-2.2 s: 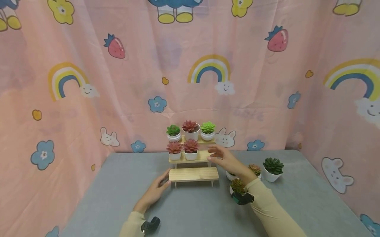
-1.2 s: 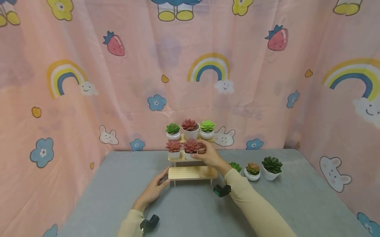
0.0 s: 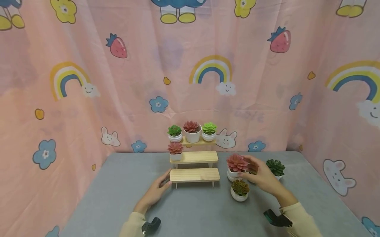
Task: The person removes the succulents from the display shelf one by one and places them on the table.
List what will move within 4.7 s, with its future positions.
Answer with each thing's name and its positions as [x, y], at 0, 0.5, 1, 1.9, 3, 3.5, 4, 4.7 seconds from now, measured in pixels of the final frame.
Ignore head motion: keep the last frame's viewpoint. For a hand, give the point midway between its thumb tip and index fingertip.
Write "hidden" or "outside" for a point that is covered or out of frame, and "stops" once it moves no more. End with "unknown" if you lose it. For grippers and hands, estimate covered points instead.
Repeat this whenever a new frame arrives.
red succulent in square white pot: [236, 167] [257, 175] [263, 184] [263, 190] stops
right hand: [243, 163] [263, 172] [269, 181] [267, 188] [268, 187] [273, 179] [264, 162] [225, 154]

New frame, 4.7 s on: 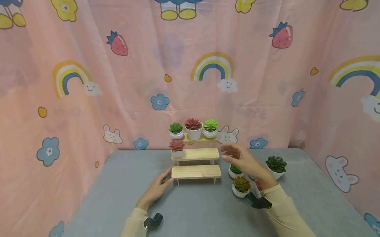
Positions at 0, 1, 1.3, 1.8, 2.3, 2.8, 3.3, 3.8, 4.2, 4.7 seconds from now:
pink succulent in square white pot: [177, 148] [177, 148] [177, 148] [177, 148] [176, 148] [176, 149] [178, 153] [186, 157] [194, 161] [207, 165]
right hand: [226, 151] [191, 148] [188, 145] [184, 145] [184, 147] [185, 148] [185, 151] [194, 155] [201, 159] [214, 162]

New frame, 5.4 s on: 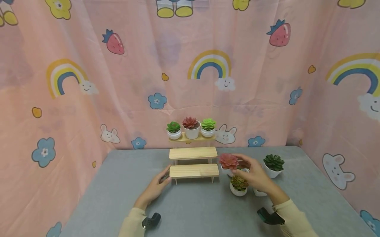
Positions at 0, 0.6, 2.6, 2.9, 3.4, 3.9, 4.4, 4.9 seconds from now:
pink succulent in square white pot: [229, 164] [243, 165] [286, 183] [282, 183] stops
right hand: [235, 161] [250, 162] [290, 182] stops

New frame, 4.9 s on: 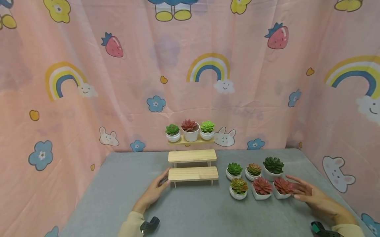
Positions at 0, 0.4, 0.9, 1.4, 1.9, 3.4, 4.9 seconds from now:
right hand: [291, 181] [295, 172] [296, 164] [285, 164] [271, 168] [225, 137] [212, 130]

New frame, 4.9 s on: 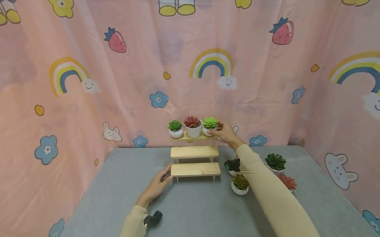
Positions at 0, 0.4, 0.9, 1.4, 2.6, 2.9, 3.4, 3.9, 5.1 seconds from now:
lime green succulent in round white pot: [210, 126] [213, 126] [217, 126] [218, 129] [224, 147] [228, 153] [235, 170] [241, 187] [248, 206]
right hand: [215, 126] [218, 126] [221, 125] [222, 129] [228, 146] [233, 152] [239, 168] [244, 184] [250, 203]

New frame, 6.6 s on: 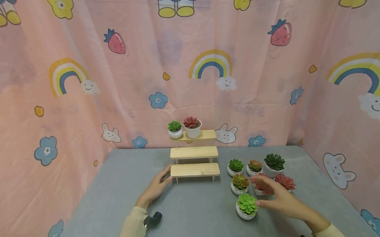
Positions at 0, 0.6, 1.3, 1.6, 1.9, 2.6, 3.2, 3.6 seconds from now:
right hand: [256, 186] [241, 161] [221, 140] [215, 134] [209, 130] [202, 123] [197, 124] [202, 125]

